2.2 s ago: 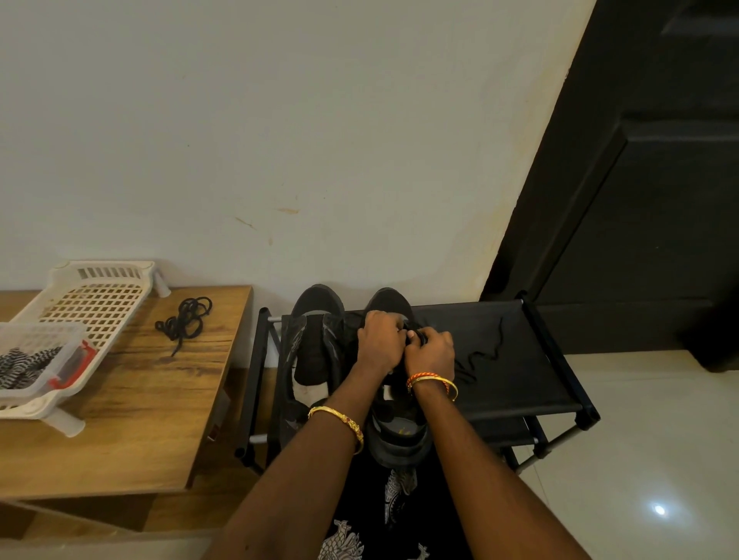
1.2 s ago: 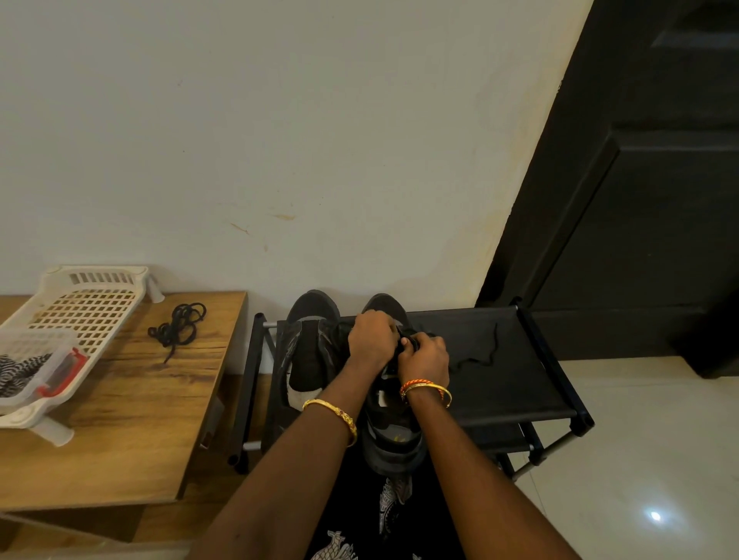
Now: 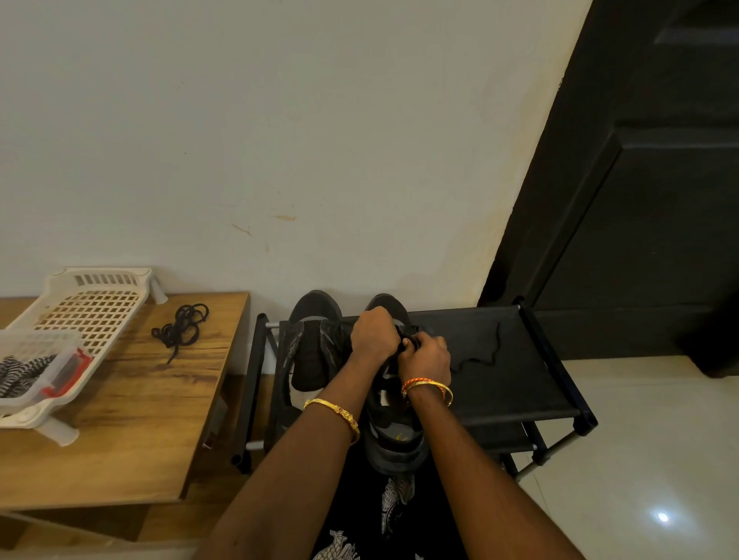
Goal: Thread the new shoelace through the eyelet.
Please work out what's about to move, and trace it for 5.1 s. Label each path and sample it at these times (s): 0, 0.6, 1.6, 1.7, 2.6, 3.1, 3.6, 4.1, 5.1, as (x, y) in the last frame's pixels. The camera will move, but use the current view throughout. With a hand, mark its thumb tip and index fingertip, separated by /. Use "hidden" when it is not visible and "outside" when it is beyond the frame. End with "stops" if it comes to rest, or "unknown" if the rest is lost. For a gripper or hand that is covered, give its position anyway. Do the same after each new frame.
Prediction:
black shoelace: (406, 334) (393, 299) (388, 285) (385, 284) (376, 321) (383, 324) (393, 322) (353, 307) (378, 325)
left hand: (392, 326)/(386, 335) (381, 278)/(388, 277) (373, 261)/(378, 258) (367, 259)/(373, 254) (362, 311)/(366, 317) (380, 321)/(379, 331) (383, 332)/(382, 314) (338, 320)/(341, 322) (387, 367)/(368, 347)
right hand: (408, 340)/(410, 344) (408, 341)/(410, 342) (407, 340)/(410, 340) (407, 340)/(410, 340) (407, 341)/(409, 343) (407, 340)/(409, 342) (411, 341)/(414, 343) (414, 342)/(418, 339) (390, 332)/(387, 322)

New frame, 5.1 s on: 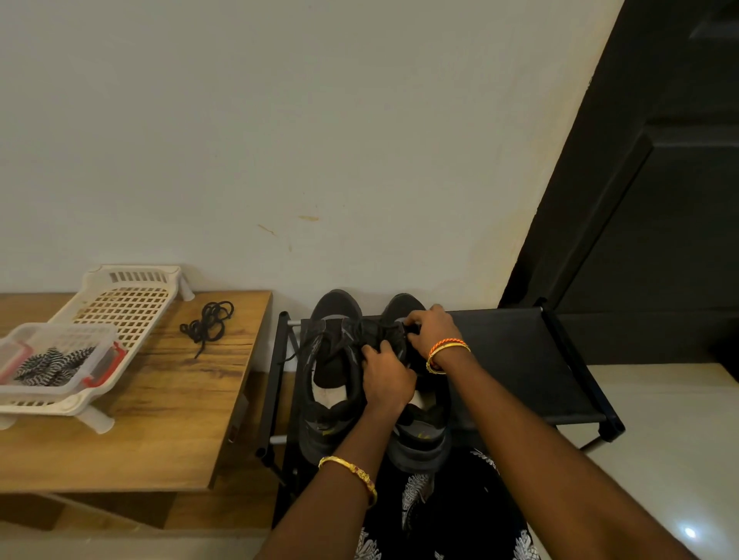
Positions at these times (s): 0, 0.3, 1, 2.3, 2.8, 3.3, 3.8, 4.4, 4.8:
black shoelace: (398, 324) (401, 329) (403, 322) (403, 326) (439, 313) (406, 330) (436, 331) (406, 326) (415, 332)
left hand: (407, 366)/(388, 347) (408, 370)/(384, 346) (406, 373)/(390, 326) (402, 374)/(388, 330) (400, 373)/(388, 327) (404, 370)/(388, 327) (403, 370)/(388, 327) (406, 375)/(389, 328) (409, 366)/(397, 337)
right hand: (411, 332)/(407, 322) (412, 323)/(405, 323) (417, 320)/(412, 325) (411, 330)/(412, 331) (452, 312)/(447, 310) (415, 330)/(413, 330) (446, 335)/(438, 332) (407, 329)/(412, 332) (418, 335)/(417, 343)

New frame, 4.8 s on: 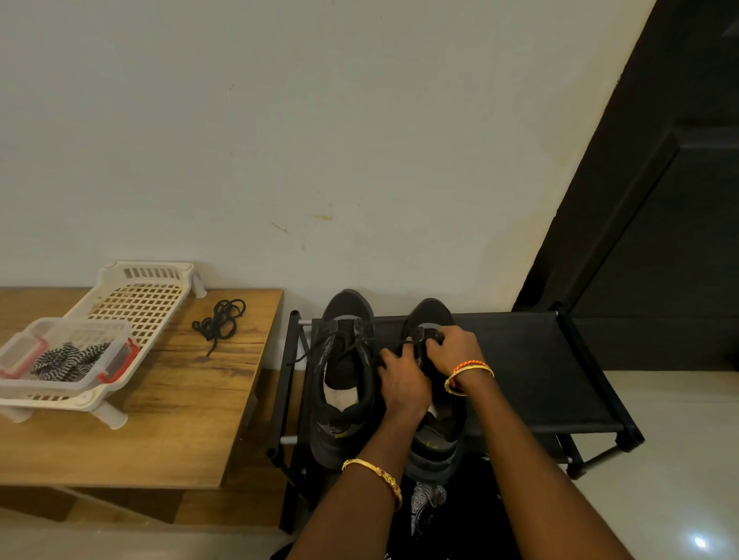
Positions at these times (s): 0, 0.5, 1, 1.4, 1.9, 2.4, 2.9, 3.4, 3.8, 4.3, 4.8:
black shoelace: (430, 335) (453, 327) (418, 292) (466, 222) (361, 277) (215, 283) (216, 315) stops
black-and-white striped shoelace: (85, 358) (85, 358) (85, 358) (85, 358) (85, 358) (85, 358) (85, 358) (83, 363) (44, 303) (186, 212) (456, 307)
black sneaker: (435, 390) (434, 391) (405, 341) stops
left hand: (422, 369)/(409, 339) (421, 370)/(407, 340) (395, 331)/(374, 306) (352, 304)/(362, 316) (312, 290)/(330, 295) (68, 375)/(42, 384) (75, 368)/(6, 379) (55, 371)/(6, 378) (44, 365)/outside (190, 297)/(203, 287) (291, 339)/(306, 346)
right hand: (431, 338)/(430, 346) (430, 329)/(427, 333) (412, 299)/(407, 292) (451, 206)/(454, 226) (361, 277)/(364, 300) (205, 271)/(201, 281) (197, 290)/(199, 280) (83, 371)/(84, 344) (48, 302)/(61, 300) (187, 207)/(198, 219) (469, 293)/(475, 300)

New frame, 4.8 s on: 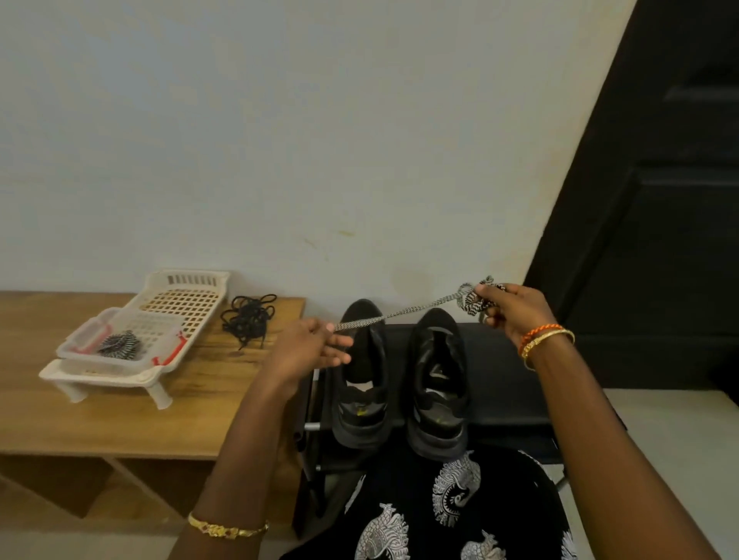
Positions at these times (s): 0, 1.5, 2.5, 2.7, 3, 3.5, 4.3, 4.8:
black-and-white striped shoelace: (465, 298) (477, 345) (466, 351) (455, 347) (475, 358) (481, 365) (456, 343) (482, 369)
left hand: (332, 322)/(342, 330) (466, 297)/(470, 303) (440, 336)/(447, 329) (438, 335)/(446, 329) (439, 337)/(445, 329) (445, 340)/(448, 335) stops
right hand: (475, 289)/(480, 295) (494, 295)/(488, 294) (462, 320)/(456, 320) (461, 330)/(456, 332) (492, 334)/(492, 332) (465, 332)/(462, 335) (456, 334)/(458, 334) (451, 337)/(456, 334)

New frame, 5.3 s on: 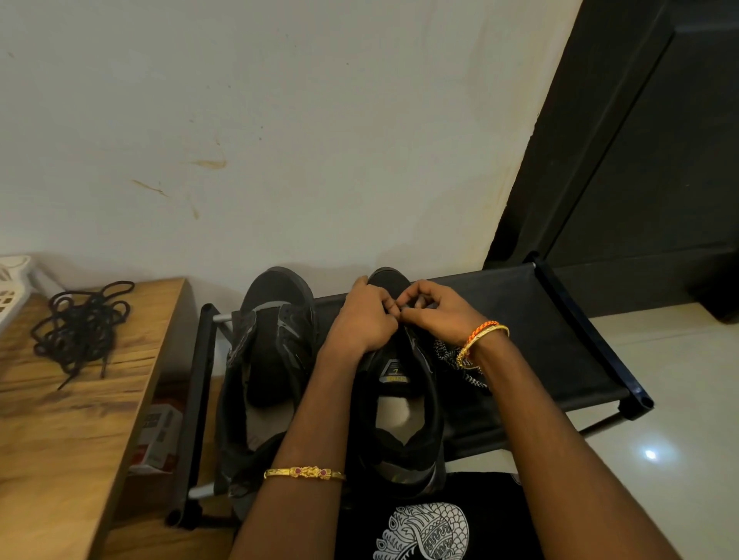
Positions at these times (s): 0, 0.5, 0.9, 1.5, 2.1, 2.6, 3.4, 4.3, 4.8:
black-and-white striped shoelace: (450, 356) (366, 281) (418, 324) (417, 329) (465, 338) (468, 343) (373, 313) (375, 299) (341, 294)
black sneaker: (397, 383) (402, 384) (394, 387) (396, 382) (396, 382) (394, 381) (387, 381) (386, 369) (384, 369)
left hand: (385, 314)/(394, 315) (271, 227)/(277, 224) (387, 264)/(384, 266) (366, 308)/(369, 304) (369, 314)/(370, 309) (365, 308)/(367, 306) (306, 293)/(323, 282) (350, 291)/(352, 300) (192, 287)/(176, 276)
right hand: (393, 312)/(396, 306) (396, 314)/(402, 305) (393, 266)/(385, 249) (396, 296)/(395, 300) (385, 306)/(376, 312) (373, 311)/(375, 306) (390, 347)/(408, 318) (404, 339)/(410, 308) (396, 340)/(406, 315)

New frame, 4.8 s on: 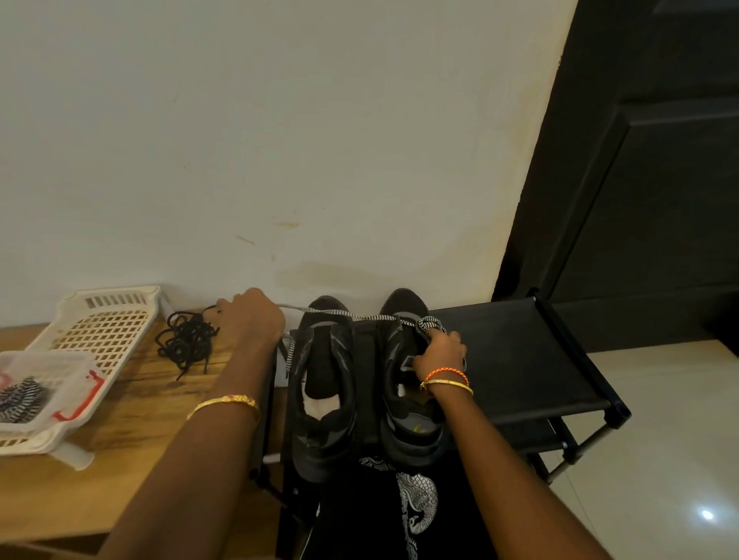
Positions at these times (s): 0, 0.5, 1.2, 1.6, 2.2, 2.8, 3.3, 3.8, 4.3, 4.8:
black-and-white striped shoelace: (375, 318) (412, 322) (418, 322) (411, 321) (413, 322) (409, 316) (442, 249) (450, 219) (406, 319) (406, 324)
left hand: (272, 310)/(260, 301) (379, 321)/(385, 324) (390, 314)/(386, 318) (389, 314)/(384, 324) (387, 320)/(383, 327) (369, 249)/(376, 255) (367, 131)/(391, 137) (369, 89)/(404, 89) (391, 309)/(388, 304) (384, 317)/(381, 328)
right hand: (417, 354)/(425, 335) (437, 333)/(429, 323) (430, 325)/(426, 323) (424, 324)/(424, 325) (445, 322)/(439, 324) (445, 255)/(438, 257) (468, 134)/(448, 139) (487, 84)/(461, 83) (413, 323)/(422, 326) (415, 338)/(422, 335)

